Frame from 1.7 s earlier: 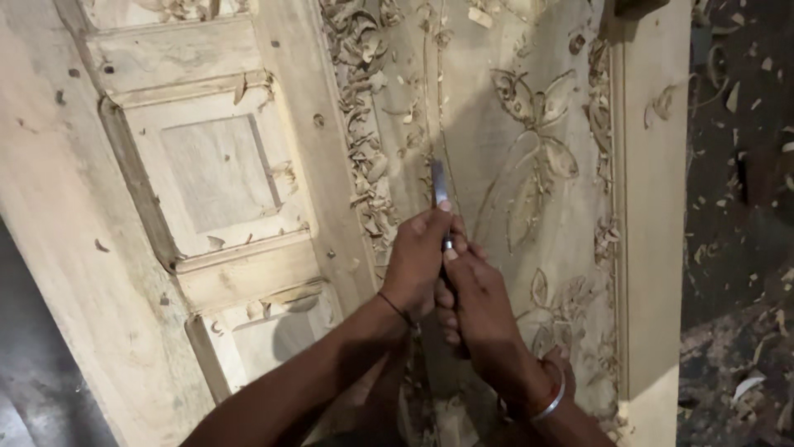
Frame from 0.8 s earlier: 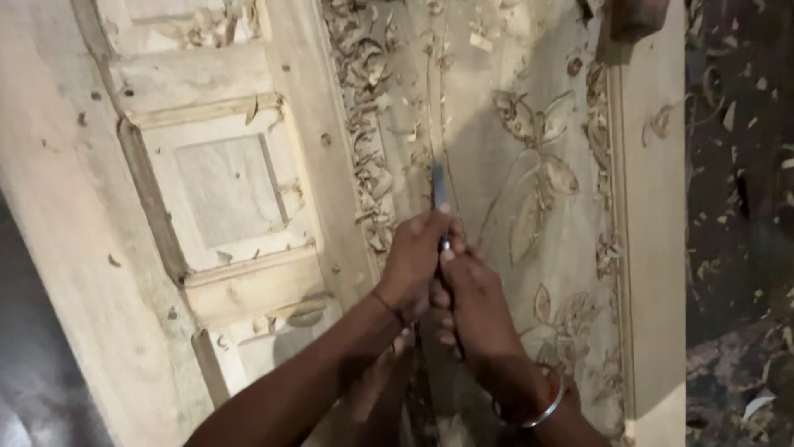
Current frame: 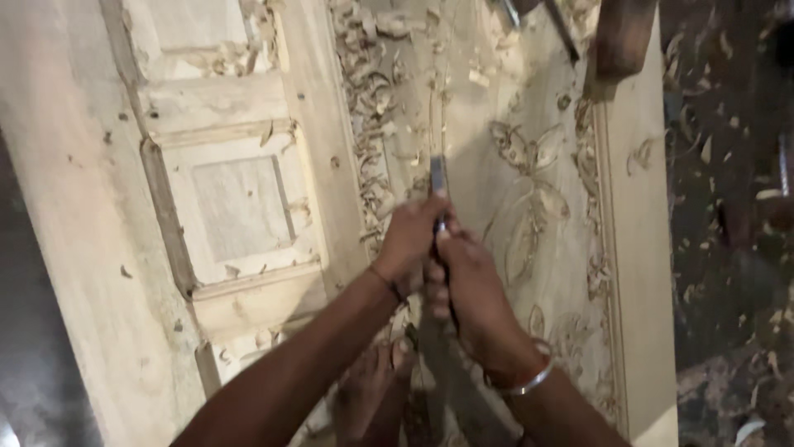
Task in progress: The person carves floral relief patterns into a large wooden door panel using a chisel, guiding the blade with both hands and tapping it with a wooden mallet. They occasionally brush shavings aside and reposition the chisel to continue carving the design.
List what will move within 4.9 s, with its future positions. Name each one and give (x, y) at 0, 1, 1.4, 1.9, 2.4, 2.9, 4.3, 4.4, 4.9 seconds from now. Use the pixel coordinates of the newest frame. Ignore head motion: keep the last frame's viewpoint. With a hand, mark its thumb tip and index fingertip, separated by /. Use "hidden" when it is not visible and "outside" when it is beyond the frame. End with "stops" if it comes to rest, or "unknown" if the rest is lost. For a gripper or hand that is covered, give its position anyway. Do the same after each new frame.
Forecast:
flat steel chisel with dark handle: (440, 226) (497, 138) (602, 118) outside outside outside hidden hidden hidden
bunch of carving chisels and gouges: (536, 15) (536, 15) (536, 15) (536, 15) (536, 15) outside outside outside (667, 36)
left hand: (439, 188)/(449, 213) (443, 101)/(451, 93) (465, 200)/(486, 167) (328, 32)/outside (343, 59)/(341, 31) outside outside outside/(687, 15) outside
right hand: (442, 235)/(441, 246) (498, 144)/(476, 158) (606, 115)/(580, 148) outside outside (461, 3)/outside outside (669, 22)/outside (662, 52)/(705, 43)

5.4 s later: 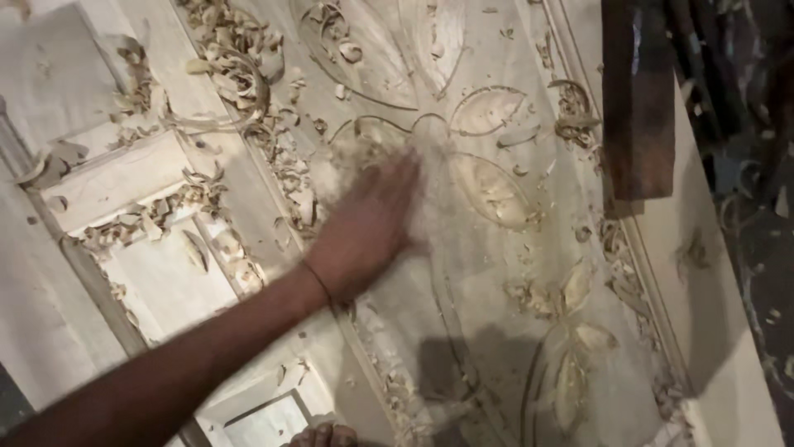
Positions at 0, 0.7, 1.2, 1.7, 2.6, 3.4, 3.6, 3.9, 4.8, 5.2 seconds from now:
flat steel chisel with dark handle: hidden (534, 305) (485, 372) (445, 417) (449, 419) (448, 403) (442, 376) (450, 398) (450, 385) (449, 382)
left hand: (420, 245)/(407, 165) (413, 390)/(448, 352) (439, 382)/(446, 370) (449, 386)/(453, 397) (450, 376)/(456, 392) (448, 358)/(452, 372) (447, 346)/(452, 360) (451, 359)/(453, 377) (450, 342)/(454, 357) (449, 338)/(455, 354)
right hand: (720, 68)/(753, 40) (533, 344)/(545, 304) (480, 422)/(480, 387) outside/(452, 430) outside/(457, 440) outside/(456, 414) (446, 437)/(452, 401) (454, 446)/(462, 407) (454, 438)/(459, 403) (452, 431)/(456, 397)

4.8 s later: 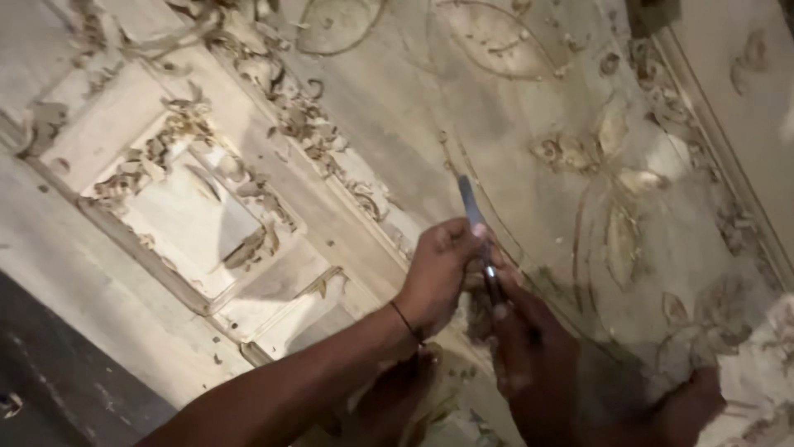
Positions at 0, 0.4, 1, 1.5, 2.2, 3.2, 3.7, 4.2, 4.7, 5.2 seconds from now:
flat steel chisel with dark handle: (489, 268) (488, 265) (484, 254) (481, 245) (487, 259) (494, 268) (498, 282) (501, 288) (499, 283) (497, 279)
left hand: (480, 227)/(488, 241) (478, 222)/(488, 237) (473, 205)/(483, 221) (470, 196)/(482, 212) (478, 208)/(492, 229) (481, 223)/(495, 244) (487, 230)/(498, 253) (492, 241)/(505, 259) (490, 240)/(502, 260) (487, 232)/(499, 251)
right hand: (503, 313)/(502, 283) (500, 310)/(499, 280) (496, 288)/(495, 254) (494, 280)/(495, 248) (503, 297)/(502, 262) (507, 314)/(509, 282) (511, 319)/(513, 288) (520, 332)/(525, 301) (513, 329)/(508, 302) (514, 319)/(511, 290)

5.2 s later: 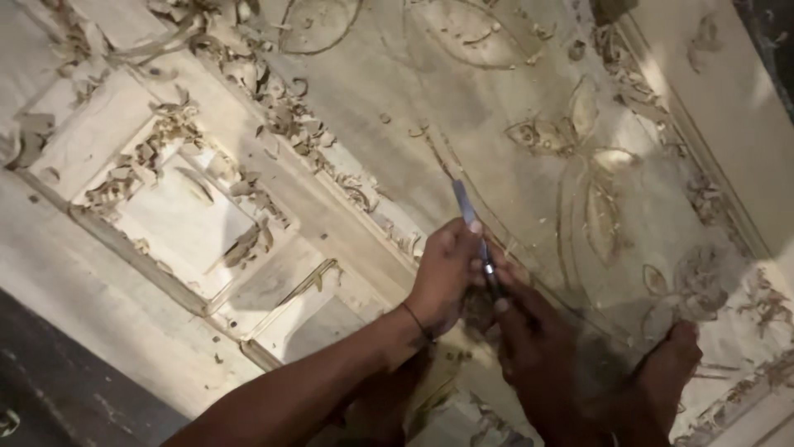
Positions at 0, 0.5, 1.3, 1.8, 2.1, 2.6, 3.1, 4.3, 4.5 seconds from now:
flat steel chisel with dark handle: (486, 266) (487, 264) (472, 242) (459, 214) (455, 206) (460, 205) (452, 194) (436, 151) (432, 144)
left hand: (473, 221)/(486, 239) (473, 215)/(486, 234) (458, 191)/(476, 211) (449, 172)/(469, 190) (445, 161)/(465, 177) (449, 162)/(465, 177) (442, 145)/(457, 161) (435, 105)/(446, 120) (429, 99)/(440, 115)
right hand: (504, 303)/(500, 276) (502, 296)/(499, 266) (487, 278)/(487, 249) (480, 258)/(476, 224) (474, 249)/(473, 214) (474, 246)/(477, 214) (462, 234)/(458, 202) (442, 190)/(436, 162) (438, 179)/(433, 155)

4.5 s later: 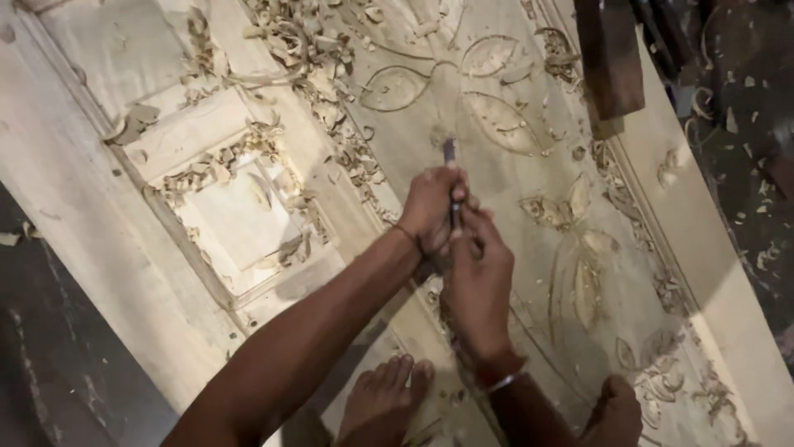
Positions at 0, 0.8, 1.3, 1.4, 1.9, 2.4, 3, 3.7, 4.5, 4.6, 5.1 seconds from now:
flat steel chisel with dark handle: (454, 206) (449, 196) (452, 198) (452, 188) (454, 191) (452, 181) (450, 171) (448, 149) (479, 292) (479, 299) (478, 298)
left hand: (454, 170)/(461, 185) (450, 155)/(456, 167) (451, 158)/(459, 170) (451, 150)/(458, 163) (455, 151)/(460, 163) (453, 142)/(458, 153) (452, 130)/(458, 141) (451, 117)/(455, 130) (474, 261)/(480, 283) stops
right hand: (460, 234)/(456, 214) (451, 220)/(447, 196) (453, 220)/(451, 195) (451, 211)/(450, 187) (455, 215)/(449, 194) (451, 202)/(447, 177) (447, 190)/(440, 170) (447, 174)/(442, 153) (490, 327)/(487, 293) (488, 331)/(486, 300) (487, 336)/(484, 308)

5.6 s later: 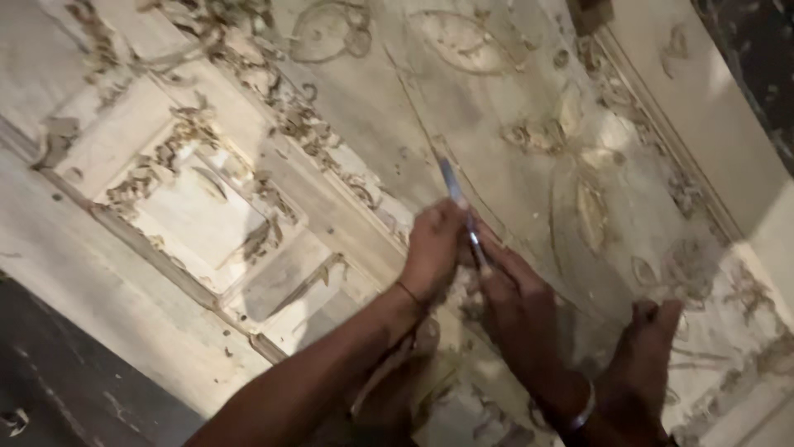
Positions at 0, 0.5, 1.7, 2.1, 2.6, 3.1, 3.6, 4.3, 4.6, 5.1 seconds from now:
flat steel chisel with dark handle: (473, 236) (471, 229) (462, 202) (448, 174) (476, 241) (465, 211) (433, 141) (431, 123) (429, 113) outside
left hand: (460, 200)/(472, 216) (458, 192)/(470, 210) (453, 168)/(465, 186) (441, 144)/(455, 163) (467, 200)/(478, 219) (453, 176)/(469, 196) (429, 114)/(444, 132) (424, 86)/(441, 105) (425, 75)/(441, 96) (425, 108)/(430, 76)
right hand: (489, 267)/(478, 233) (484, 256)/(477, 223) (474, 236)/(467, 203) (462, 217)/(454, 186) (479, 261)/(476, 233) (475, 244)/(471, 212) (444, 181)/(437, 150) (435, 144)/(428, 113) (428, 132)/(422, 100) outside

